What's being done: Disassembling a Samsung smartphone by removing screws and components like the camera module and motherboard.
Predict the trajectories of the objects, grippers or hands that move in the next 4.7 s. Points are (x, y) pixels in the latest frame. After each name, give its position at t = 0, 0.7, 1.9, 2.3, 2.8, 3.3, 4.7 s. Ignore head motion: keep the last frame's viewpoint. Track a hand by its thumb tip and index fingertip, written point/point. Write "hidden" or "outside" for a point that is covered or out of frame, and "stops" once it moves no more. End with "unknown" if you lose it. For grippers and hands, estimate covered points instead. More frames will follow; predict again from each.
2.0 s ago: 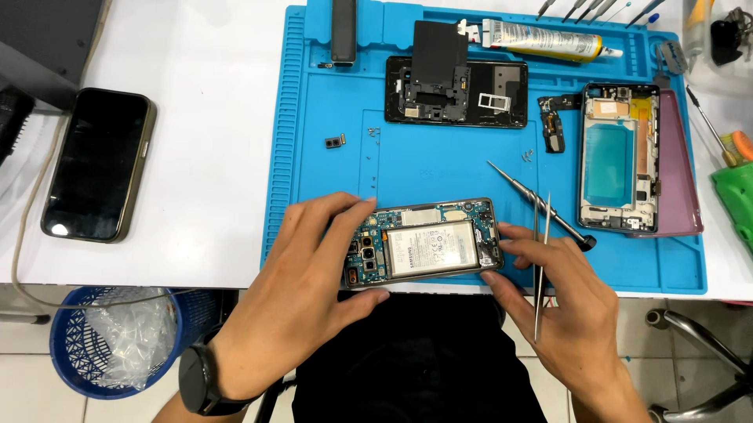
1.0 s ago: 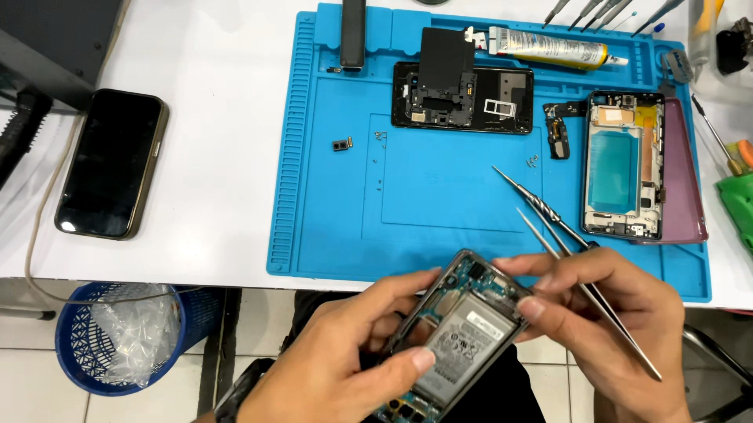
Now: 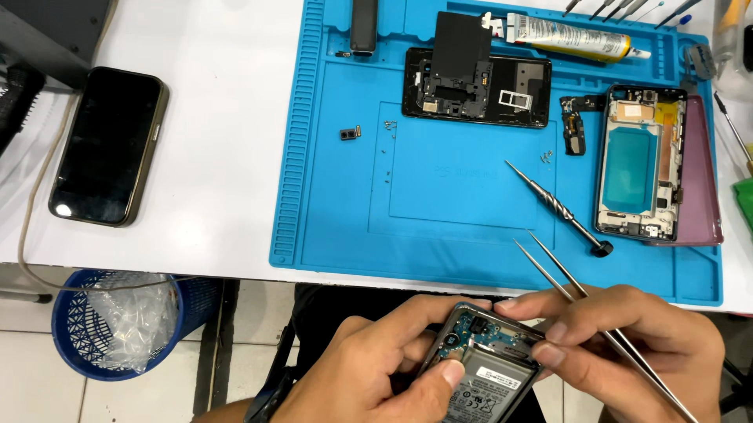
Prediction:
metal tweezers: (606, 327) (594, 326) (525, 367) (518, 366) (510, 360) (495, 361) (555, 389)
small black headphone jack module: (464, 320) (476, 320) (464, 336) (463, 337) (464, 335) (455, 328) (446, 340)
blue phone motherboard: (442, 357) (439, 374) (436, 387) (439, 387) (447, 351) (441, 342) (429, 394)
left hand: (454, 365)/(484, 300) (439, 317)/(506, 278) (438, 330)/(513, 323) (440, 335)/(512, 320) (446, 342)/(509, 315) (440, 346)/(507, 312) (415, 341)/(505, 319)
right hand: (541, 346)/(556, 344) (539, 347)/(546, 334) outside/(514, 388) outside/(508, 384) (540, 409)/(512, 367) (494, 413)/(477, 378) outside/(554, 395)

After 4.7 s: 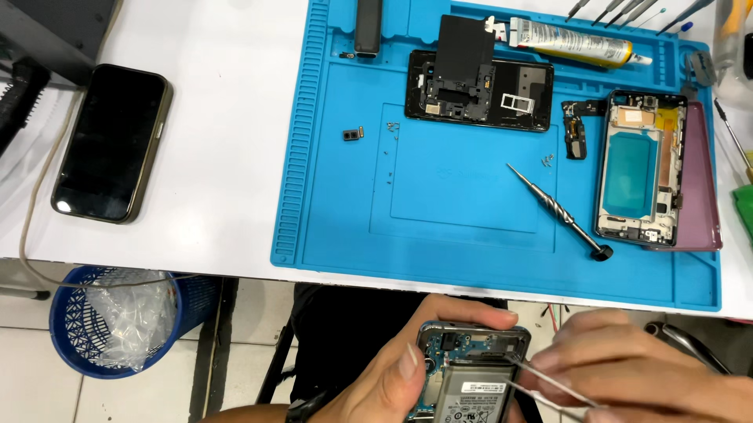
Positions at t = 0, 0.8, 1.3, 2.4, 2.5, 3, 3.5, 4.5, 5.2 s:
opened Samsung phone body with battery: (471, 383) (456, 382) (457, 379) (457, 374) (459, 375) (465, 378) (469, 379) (466, 375) (463, 371)
metal tweezers: (555, 391) (486, 369) (479, 364) (473, 364) (474, 365) (526, 375) (518, 375) (486, 375) (489, 371)
small black headphone jack module: (448, 341) (444, 342) (444, 336) (445, 324) (446, 324) (449, 331) (452, 339) (452, 332) (452, 321)
blue phone motherboard: (431, 394) (432, 390) (435, 387) (434, 385) (435, 386) (436, 390) (440, 392) (441, 389) (440, 379)
left hand: (418, 341)/(507, 320) (420, 351)/(496, 317) (427, 351)/(491, 314) (419, 334)/(490, 312) (424, 334)/(491, 313) (418, 336)/(493, 307) (426, 348)/(493, 311) (430, 347)/(496, 315) (432, 329)/(503, 313)
right hand: outside/(554, 397) outside/(474, 390) outside/(448, 399) (472, 384)/(464, 378) (483, 385)/(478, 382) (539, 408)/(511, 369) outside/(501, 380) (479, 396)/(472, 352) (484, 400)/(472, 374)

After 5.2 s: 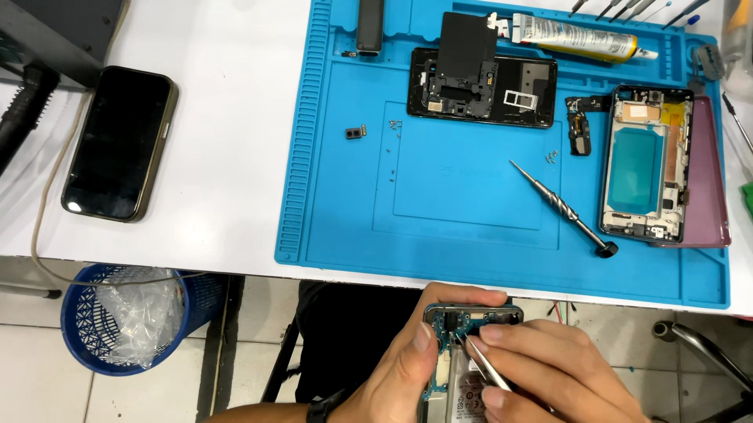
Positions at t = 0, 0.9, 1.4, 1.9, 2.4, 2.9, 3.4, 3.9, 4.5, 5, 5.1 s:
opened Samsung phone body with battery: (464, 370) (460, 372) (465, 369) (462, 369) (461, 368) (469, 363) (459, 359) (452, 361) (445, 358) stops
metal tweezers: (491, 370) (497, 335) (516, 335) (521, 343) (516, 342) (570, 316) (516, 164) (467, 139) (403, 144) (390, 162) (389, 163)
small black headphone jack module: (452, 320) (459, 318) (458, 318) (460, 318) (462, 318) (494, 317) (448, 170) (419, 153) (369, 166) (364, 179) (364, 177)
blue phone motherboard: (440, 378) (441, 374) (441, 374) (441, 374) (439, 373) (439, 368) (425, 363) (417, 369) (411, 367) stops
left hand: (431, 328)/(504, 312) (426, 323)/(493, 301) (428, 322)/(493, 306) (425, 317)/(498, 302) (427, 320)/(495, 299) (426, 316)/(500, 303) (410, 300)/(495, 297) (404, 302)/(497, 304) (399, 303)/(494, 307) stops
right hand: (486, 400)/(474, 373) (455, 368)/(450, 355) (476, 327)/(480, 344) (465, 348)/(475, 337) (472, 348)/(478, 356) (514, 335)/(516, 326) (459, 164)/(477, 151) (423, 143)/(433, 133) (363, 149)/(370, 141) (352, 168)/(359, 164) (356, 166)/(360, 160)

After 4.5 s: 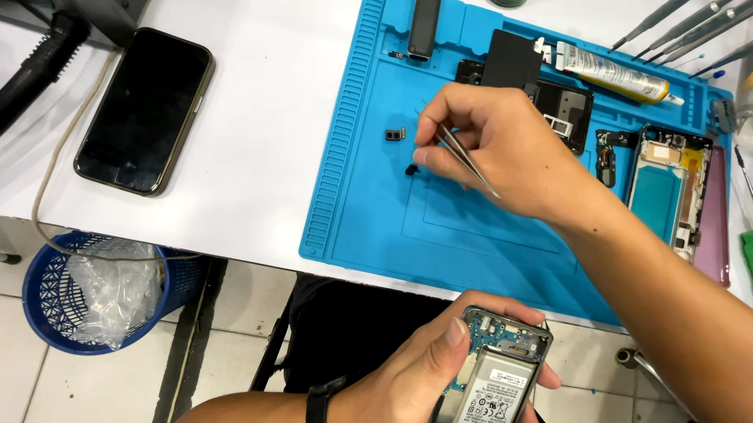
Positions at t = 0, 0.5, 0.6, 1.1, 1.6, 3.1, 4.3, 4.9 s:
opened Samsung phone body with battery: (494, 372) (495, 371) (495, 371) (500, 369) (506, 377) (496, 247) stops
metal tweezers: (461, 153) (442, 169) (440, 169) (589, 194) (615, 327) (648, 313) (531, 348) (517, 348)
blue phone motherboard: (461, 378) (462, 376) (462, 377) (467, 373) (488, 377) (493, 221) (483, 222) (483, 222)
left hand: (463, 314)/(537, 326) (462, 320)/(538, 322) (462, 319)/(534, 321) (462, 312)/(539, 316) (480, 302)/(574, 316) (477, 288)/(451, 186) (438, 278)/(448, 201) (449, 274)/(457, 195)
right hand: (418, 152)/(428, 145) (402, 170)/(411, 166) (405, 168)/(412, 163) (512, 181)/(497, 182) (543, 336)/(524, 323) (590, 287)/(583, 252) (491, 323)/(490, 306) (483, 333)/(475, 313)

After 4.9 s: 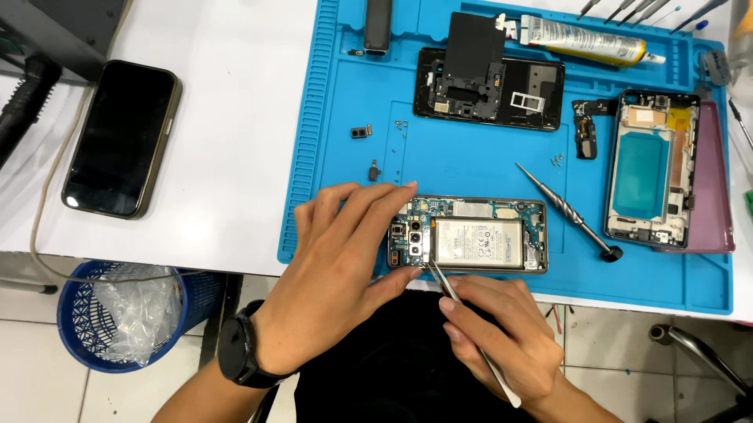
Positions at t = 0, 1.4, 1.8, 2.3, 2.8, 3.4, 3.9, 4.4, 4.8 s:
metal tweezers: (475, 335) (608, 295) outside (737, 260) (745, 254) stops
blue phone motherboard: (445, 210) (460, 217) (460, 219) (456, 220) (453, 221) (452, 220) (453, 213) stops
left hand: (415, 267)/(411, 187) (431, 283)/(423, 207) (429, 288)/(420, 212) (426, 288)/(413, 211) (423, 284)/(411, 208) (422, 281)/(409, 206) (420, 273)/(412, 193) (420, 267)/(415, 186) (421, 267)/(413, 184)
right hand: (454, 322)/(444, 303) (586, 280)/(588, 257) (750, 292)/outside (716, 291)/outside (549, 269)/(527, 194) (544, 251)/(526, 211) stops

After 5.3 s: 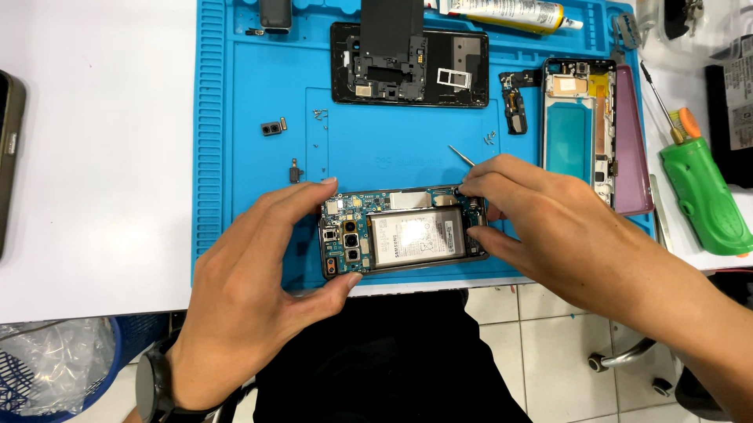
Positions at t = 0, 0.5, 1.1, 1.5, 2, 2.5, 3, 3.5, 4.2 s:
blue phone motherboard: (386, 204) (384, 205) (383, 204) (383, 200) (390, 201) (401, 220) (415, 255) (412, 254) (391, 259)
left hand: (353, 277)/(330, 187) (352, 276)/(328, 187) (349, 278)/(323, 188) (346, 275)/(321, 188) (343, 284)/(308, 184) (341, 296)/(309, 206) (343, 338)/(305, 247) (340, 375)/(291, 254) (316, 283)/(296, 230)
right hand: (477, 236)/(466, 195) (476, 235)/(468, 197) (477, 236)/(466, 197) (482, 239)/(470, 195) (522, 191)/(492, 166) (585, 252)/(526, 208) (580, 263)/(542, 213) (524, 310)/(527, 215) (532, 204)/(519, 292)

